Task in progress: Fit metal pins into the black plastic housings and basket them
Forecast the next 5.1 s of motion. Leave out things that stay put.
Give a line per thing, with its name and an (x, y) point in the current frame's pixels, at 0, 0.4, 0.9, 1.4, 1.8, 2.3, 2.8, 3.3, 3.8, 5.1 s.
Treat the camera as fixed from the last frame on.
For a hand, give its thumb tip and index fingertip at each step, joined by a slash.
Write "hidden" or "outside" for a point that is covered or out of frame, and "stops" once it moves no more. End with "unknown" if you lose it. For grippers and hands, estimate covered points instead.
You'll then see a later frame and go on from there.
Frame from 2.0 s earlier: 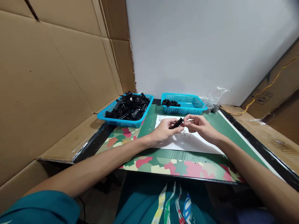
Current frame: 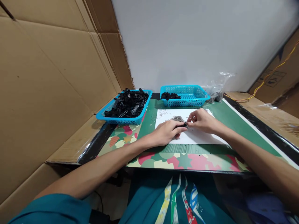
black plastic housing: (183, 124) (184, 124) (183, 125) (178, 118) (177, 115) (176, 112) (176, 114) (184, 124) stops
left hand: (187, 128)/(185, 134) (186, 126)/(182, 135) (188, 128)/(185, 134) (185, 121)/(187, 121) (183, 124)/(186, 125) (183, 120)/(183, 124) (182, 119)/(184, 122) (187, 129)/(187, 124) (188, 130)/(188, 126) (187, 128)/(188, 128)
right hand: (187, 124)/(189, 126) (186, 123)/(189, 126) (188, 111)/(188, 121) (188, 125)/(189, 128) (187, 123)/(190, 126) (183, 122)/(184, 125) (184, 119)/(187, 122) (191, 122)/(196, 124) (192, 124)/(196, 126) (191, 124)/(196, 127)

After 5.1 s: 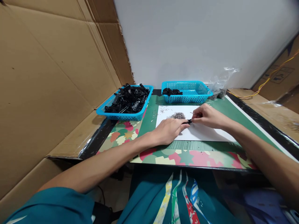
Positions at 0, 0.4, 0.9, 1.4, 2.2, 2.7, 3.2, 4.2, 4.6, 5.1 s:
black plastic housing: (188, 121) (188, 121) (187, 121) (187, 122) (187, 122) (188, 122) (186, 120) (181, 107) (183, 110) (183, 111)
thin metal pin: (192, 113) (193, 115) (193, 117) (194, 111) (191, 116) (192, 117) (195, 108) hidden hidden hidden
left hand: (189, 125)/(189, 124) (189, 124)/(188, 122) (188, 123)/(189, 125) (189, 126)/(190, 122) (189, 126)/(190, 121) (190, 125)/(190, 121) (190, 125)/(192, 121) (185, 114)/(184, 118) (186, 117)/(186, 120) (189, 117)/(186, 124)
right hand: (193, 121)/(198, 124) (194, 121)/(195, 125) (192, 118)/(198, 125) (192, 102)/(194, 114) (187, 112)/(194, 120) (188, 112)/(192, 120) (196, 97)/(196, 111) (192, 124)/(192, 125) (193, 125)/(195, 127) (186, 118)/(187, 118)

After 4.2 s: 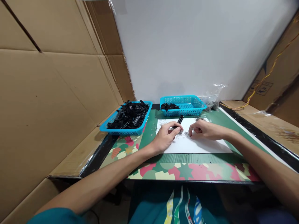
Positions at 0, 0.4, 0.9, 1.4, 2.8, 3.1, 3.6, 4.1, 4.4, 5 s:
black plastic housing: (179, 121) (181, 124) (181, 124) (181, 124) (181, 122) (180, 121) (180, 122) (180, 128) (181, 128) (188, 138)
left hand: (183, 128)/(183, 131) (184, 130)/(185, 133) (186, 130)/(185, 136) (184, 133)/(183, 135) (185, 130)/(181, 121) (184, 130)/(180, 121) (185, 130)/(181, 122) (180, 123)/(184, 131) (183, 128)/(183, 125) (185, 140)/(186, 135)
right hand: (191, 136)/(191, 138) (192, 137)/(194, 139) (183, 131)/(185, 131) (182, 132)/(185, 133) (185, 128)/(184, 132) (184, 129)/(183, 133) (183, 130)/(182, 135) (183, 129)/(182, 127) (185, 128)/(183, 130) (202, 110)/(192, 127)

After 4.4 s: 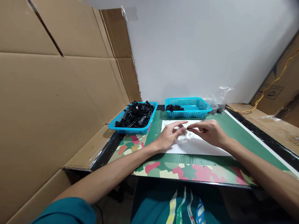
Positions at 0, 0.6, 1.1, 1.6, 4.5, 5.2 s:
black plastic housing: (185, 129) (192, 139) (191, 140) (189, 139) hidden hidden
left hand: (188, 129)/(188, 126) (190, 141)/(190, 136) (188, 143)/(189, 139) (188, 142)/(188, 139) (141, 109)/(141, 108) (195, 140)/(194, 137)
right hand: (190, 129)/(187, 130) (207, 112)/(197, 128) (190, 132)/(190, 135) (188, 137)/(190, 139) unknown

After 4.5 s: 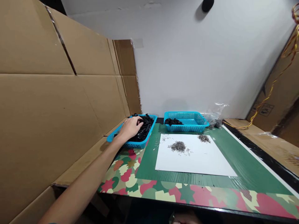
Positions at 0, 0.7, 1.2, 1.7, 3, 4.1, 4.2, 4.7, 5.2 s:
black plastic housing: hidden (187, 164) (192, 169) (188, 156) (189, 160) (184, 155) (184, 155) (195, 162) (199, 167)
thin metal pin: hidden hidden (207, 172) (226, 161) (208, 156) (198, 160) (199, 160) (211, 163) (208, 165)
left hand: (142, 123)/(142, 121) (194, 158)/(193, 154) (195, 176)/(188, 165) (187, 159)/(190, 154) (195, 170)/(197, 168) (196, 162)/(195, 163) (197, 161)/(195, 162) (198, 164)/(202, 156) (200, 174)/(205, 167)

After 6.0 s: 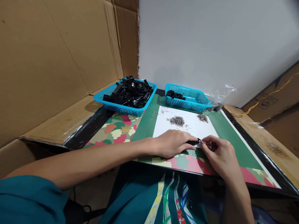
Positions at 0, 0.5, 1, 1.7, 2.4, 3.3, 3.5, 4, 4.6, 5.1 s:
thin metal pin: (203, 141) (203, 142) (202, 143) (204, 140) (204, 141) (203, 141) (202, 142) (203, 142) (205, 128) (193, 124)
left hand: (196, 148)/(200, 143) (198, 147)/(201, 143) (196, 147)/(200, 145) (197, 148)/(201, 144) (197, 148)/(201, 144) (197, 147)/(201, 146) (197, 146)/(201, 145) (196, 147)/(202, 145) (197, 147)/(201, 140) (196, 153)/(199, 154)
right hand: (201, 142)/(201, 147) (203, 142)/(201, 144) (203, 143)/(199, 145) (201, 139)/(201, 143) (202, 142)/(202, 145) (202, 142)/(201, 144) (202, 142)/(201, 144) (202, 143)/(200, 145) (202, 129)/(201, 131) (190, 126)/(190, 129)

